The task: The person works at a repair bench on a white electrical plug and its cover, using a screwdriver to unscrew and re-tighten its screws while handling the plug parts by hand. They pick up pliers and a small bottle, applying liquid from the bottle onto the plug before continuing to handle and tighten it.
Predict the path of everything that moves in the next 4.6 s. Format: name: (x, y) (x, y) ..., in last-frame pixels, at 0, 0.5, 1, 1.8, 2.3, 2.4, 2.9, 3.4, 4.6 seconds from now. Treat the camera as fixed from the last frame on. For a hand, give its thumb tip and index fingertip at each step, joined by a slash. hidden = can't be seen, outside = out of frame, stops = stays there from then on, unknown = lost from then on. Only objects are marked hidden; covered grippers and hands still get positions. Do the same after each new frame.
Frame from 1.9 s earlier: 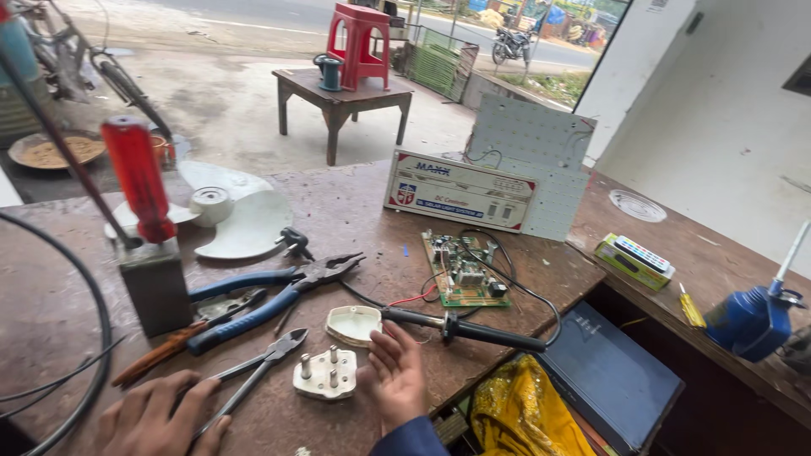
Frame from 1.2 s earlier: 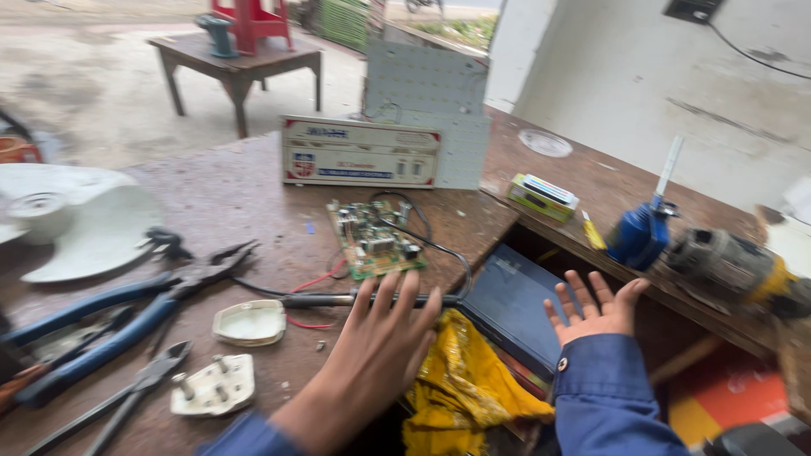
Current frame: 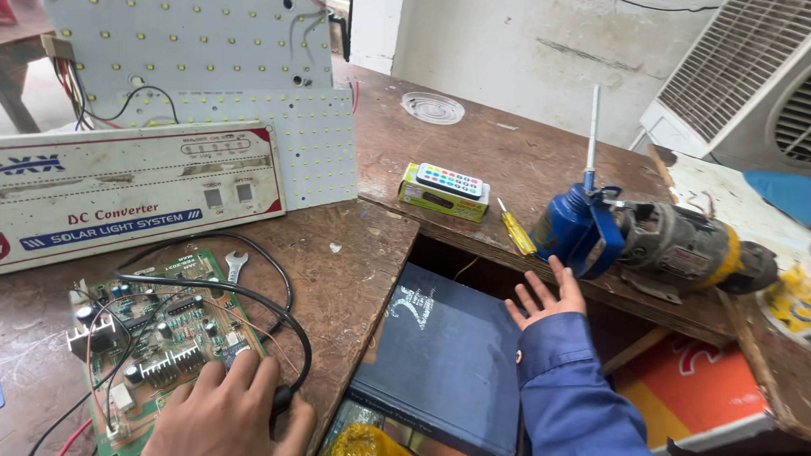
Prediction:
small yellow screwdriver: (516, 231) (516, 231) (516, 231) (520, 259) (484, 292) (474, 313) (419, 443) outside hidden
left hand: (296, 396)/(261, 374) (280, 410)/(245, 399) (278, 410)/(237, 378) (295, 395)/(260, 367) (317, 373)/(291, 330) (316, 375)/(290, 327) outside/(233, 432) outside unknown
right hand: (569, 272)/(554, 260) (572, 260)/(553, 251) (539, 250)/(532, 246) (545, 256)/(535, 260) (517, 265)/(504, 274) (499, 272)/(483, 284) (454, 260)/(444, 268) outside/(115, 448) outside

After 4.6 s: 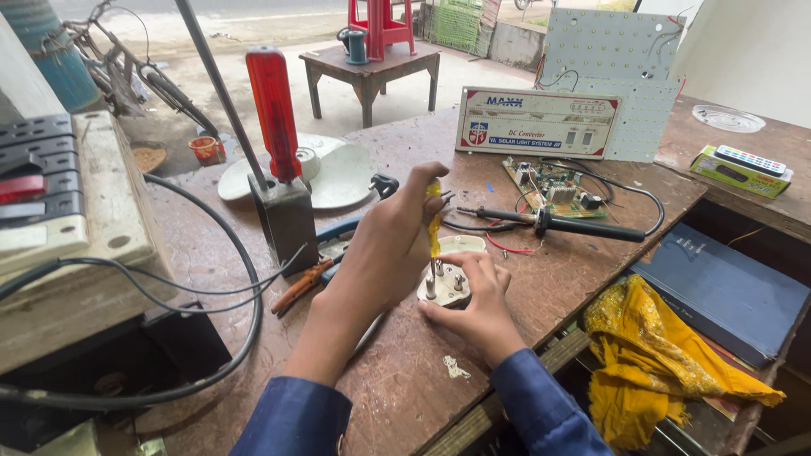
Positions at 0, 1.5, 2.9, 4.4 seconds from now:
left hand: (433, 209)/(437, 172) (415, 221)/(447, 188) (424, 215)/(450, 195) (425, 215)/(448, 198)
right hand: (426, 309)/(442, 261) (435, 304)/(434, 272) (433, 304)/(432, 274) (435, 287)/(435, 275)

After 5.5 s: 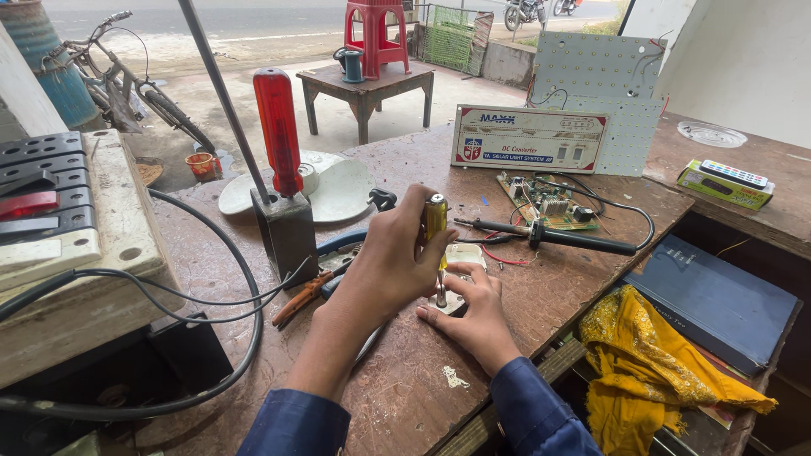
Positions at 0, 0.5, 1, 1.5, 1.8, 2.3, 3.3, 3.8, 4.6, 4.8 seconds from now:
small yellow screwdriver: (437, 238) (435, 235) (437, 236) (444, 234) (443, 241) (454, 239) (439, 229) (442, 247) (427, 243) (421, 241)
white three-pin plug base: (446, 299) (448, 301) (447, 301) (449, 303) (449, 303) (453, 304) (454, 302) (451, 313) (444, 320) (446, 318)
left hand: (454, 234)/(433, 207) (456, 232)/(428, 210) (461, 231)/(432, 210) (463, 236)/(450, 198) (460, 248)/(465, 208) (462, 248)/(472, 196) (451, 230)/(448, 187) (466, 234)/(461, 213) (462, 210)/(448, 256) (454, 206)/(442, 254)
right hand: (421, 315)/(433, 285) (421, 317)/(430, 294) (421, 317)/(429, 291) (423, 317)/(432, 289) (423, 319)/(432, 296) (425, 320)/(435, 288) (429, 320)/(435, 291) (426, 339)/(429, 312) (417, 348)/(427, 291) (422, 346)/(430, 293)

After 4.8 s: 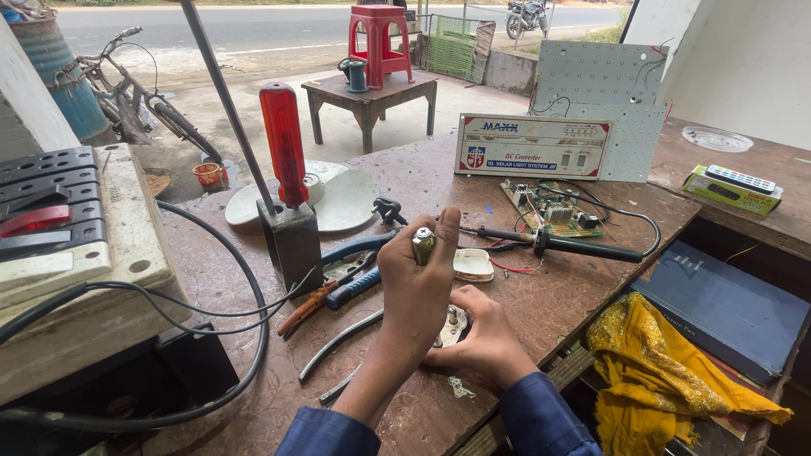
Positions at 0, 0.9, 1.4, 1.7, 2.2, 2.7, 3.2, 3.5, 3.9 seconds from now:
small yellow screwdriver: (423, 250) (417, 249) (428, 236) (422, 253) (441, 303) hidden hidden hidden hidden
left hand: (456, 214)/(444, 263) (442, 211)/(437, 253) (412, 226)/(431, 237) (437, 216)/(446, 258) (448, 210)/(446, 253) (396, 216)/(416, 241) (412, 201)/(429, 245) (423, 204)/(438, 248) (427, 205)/(438, 252)
right hand: (425, 355)/(433, 302) (421, 328)/(445, 291) (423, 318)/(443, 292) (420, 341)/(437, 288) (423, 339)/(444, 297) stops

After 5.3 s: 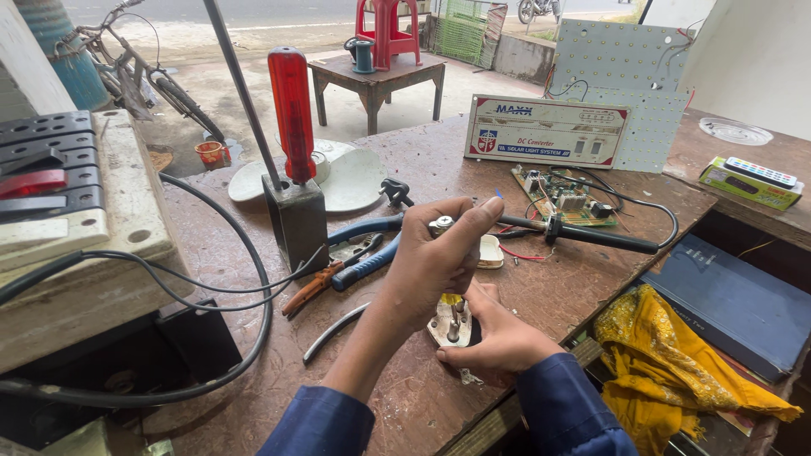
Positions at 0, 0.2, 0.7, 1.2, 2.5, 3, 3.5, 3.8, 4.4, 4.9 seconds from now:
small yellow screwdriver: (447, 272) (453, 253) (437, 232) (446, 275) (440, 290) (419, 215) (406, 215) stops
white three-pin plug base: (450, 323) (450, 321) (461, 308) (455, 316) (453, 320) (452, 319) (454, 318) (456, 318) stops
left hand: (493, 206)/(479, 247) (499, 207)/(486, 250) (475, 190)/(472, 240) (483, 198)/(473, 241) (482, 201)/(464, 253) (453, 191)/(450, 238) (428, 188)/(439, 236) (423, 187)/(435, 238) stops
right hand: (439, 358)/(443, 265) (433, 349)/(437, 284) (429, 318)/(463, 284) (428, 355)/(472, 264) (433, 356)/(447, 286) (431, 354)/(452, 290) (433, 354)/(449, 292) (434, 356)/(457, 288) (437, 360)/(455, 288) (430, 355)/(471, 281)

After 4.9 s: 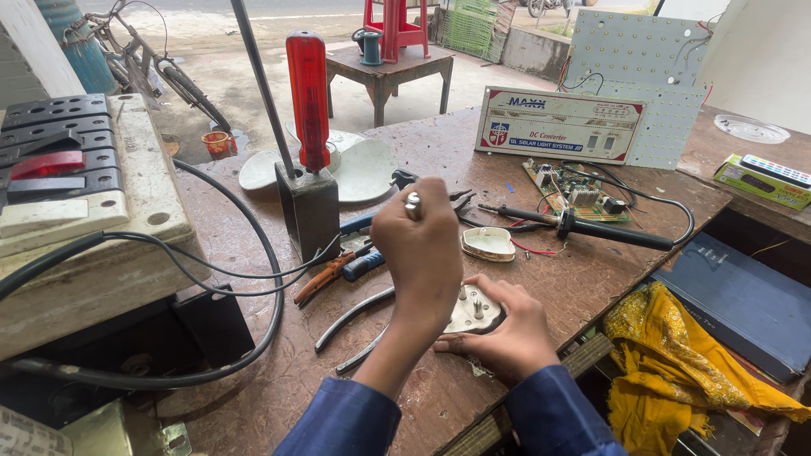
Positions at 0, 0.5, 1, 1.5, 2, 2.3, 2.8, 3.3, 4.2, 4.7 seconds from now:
small yellow screwdriver: (413, 208) (439, 271) (466, 245) (456, 284) (455, 286) (456, 286) (455, 282) (444, 215) (428, 205) (459, 222)
left hand: (431, 181)/(442, 231) (447, 182)/(427, 231) (505, 248)/(492, 278) (499, 219)/(469, 255) (493, 219)/(462, 257) (491, 217)/(461, 255) (484, 203)/(464, 246) (479, 184)/(476, 240) (456, 171)/(457, 224) (490, 208)/(469, 199)
right hand: (438, 349)/(480, 276) (441, 349)/(459, 280) (441, 345)/(457, 291) (443, 346)/(461, 283) (446, 346)/(465, 281) (444, 347)/(466, 279) (445, 345)/(464, 273) (444, 347)/(467, 278) (441, 339)/(468, 277) (435, 326)/(474, 275)

